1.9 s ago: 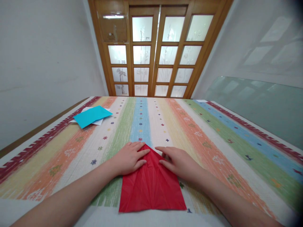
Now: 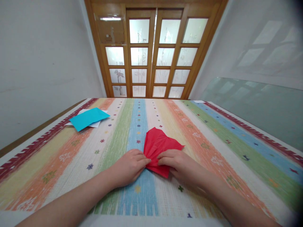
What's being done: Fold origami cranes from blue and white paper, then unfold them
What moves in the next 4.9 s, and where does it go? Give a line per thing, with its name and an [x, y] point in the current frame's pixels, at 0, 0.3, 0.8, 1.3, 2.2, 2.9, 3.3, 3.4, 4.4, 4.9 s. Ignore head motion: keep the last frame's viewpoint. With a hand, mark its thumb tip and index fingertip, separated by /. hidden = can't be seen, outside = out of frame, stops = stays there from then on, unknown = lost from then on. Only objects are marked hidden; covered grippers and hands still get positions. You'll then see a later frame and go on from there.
red paper sheet: [160, 148] [159, 147] [158, 146] [158, 146] [168, 163] [170, 173] [157, 184] [157, 184] [153, 189] [153, 190]
left hand: [146, 167]/[152, 163] [145, 167]/[150, 158] [147, 176]/[153, 165] [148, 179]/[155, 166] [146, 165]/[150, 161] [145, 161]/[146, 161] [143, 157]/[144, 155] [143, 157]/[144, 155] [142, 161]/[147, 159] [145, 164]/[150, 162]
right hand: [166, 165]/[156, 168] [166, 170]/[156, 171] [162, 158]/[160, 161] [161, 153]/[159, 149] [162, 173]/[169, 182] [162, 155]/[159, 140] [162, 159]/[158, 158] [162, 162]/[156, 161] [156, 172]/[152, 175] [157, 171]/[152, 171]

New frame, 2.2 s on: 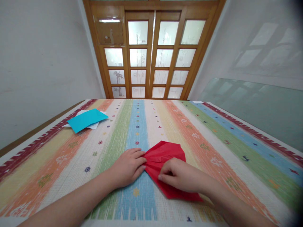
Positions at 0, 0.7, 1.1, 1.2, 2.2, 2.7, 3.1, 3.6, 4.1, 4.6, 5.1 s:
red paper sheet: [167, 165] [169, 176] [156, 186] [156, 186] [152, 192] [152, 193] [153, 193] [152, 193] [152, 193] [154, 193] [155, 192]
left hand: [145, 167]/[148, 163] [144, 163]/[144, 163] [142, 159]/[142, 157] [141, 159]/[143, 157] [141, 163]/[146, 161] [143, 166]/[148, 164] [144, 167]/[148, 166] [146, 166]/[151, 164] [144, 167]/[151, 164] [142, 167]/[148, 161] [142, 167]/[148, 161]
right hand: [161, 175]/[168, 185] [161, 157]/[158, 142] [161, 161]/[157, 159] [160, 164]/[155, 163] [155, 174]/[151, 177] [156, 173]/[151, 173] [157, 169]/[152, 169] [156, 172]/[152, 173] [160, 175]/[158, 178] [180, 180]/[181, 189] [181, 166]/[181, 171]

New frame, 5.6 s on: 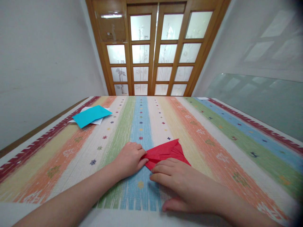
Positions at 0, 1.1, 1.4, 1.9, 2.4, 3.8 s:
red paper sheet: [167, 155] [165, 150] [164, 149] [163, 148] [163, 148] [163, 151]
left hand: [148, 160]/[146, 157] [152, 170]/[158, 161] [151, 171]/[162, 163] [153, 173]/[161, 166] [156, 184]/[162, 163] [151, 185]/[146, 175]
right hand: [163, 206]/[152, 185] [166, 160]/[169, 165] [166, 154]/[170, 156] [164, 149]/[168, 152] [164, 149]/[168, 151] unknown

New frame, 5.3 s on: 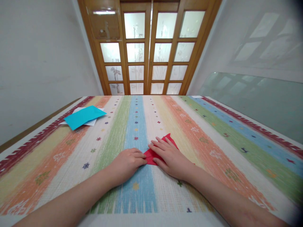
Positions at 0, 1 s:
red paper sheet: [161, 151] [165, 156]
left hand: [145, 164]/[150, 164] [147, 170]/[152, 169]
right hand: [155, 159]/[148, 147] [154, 157]/[152, 154]

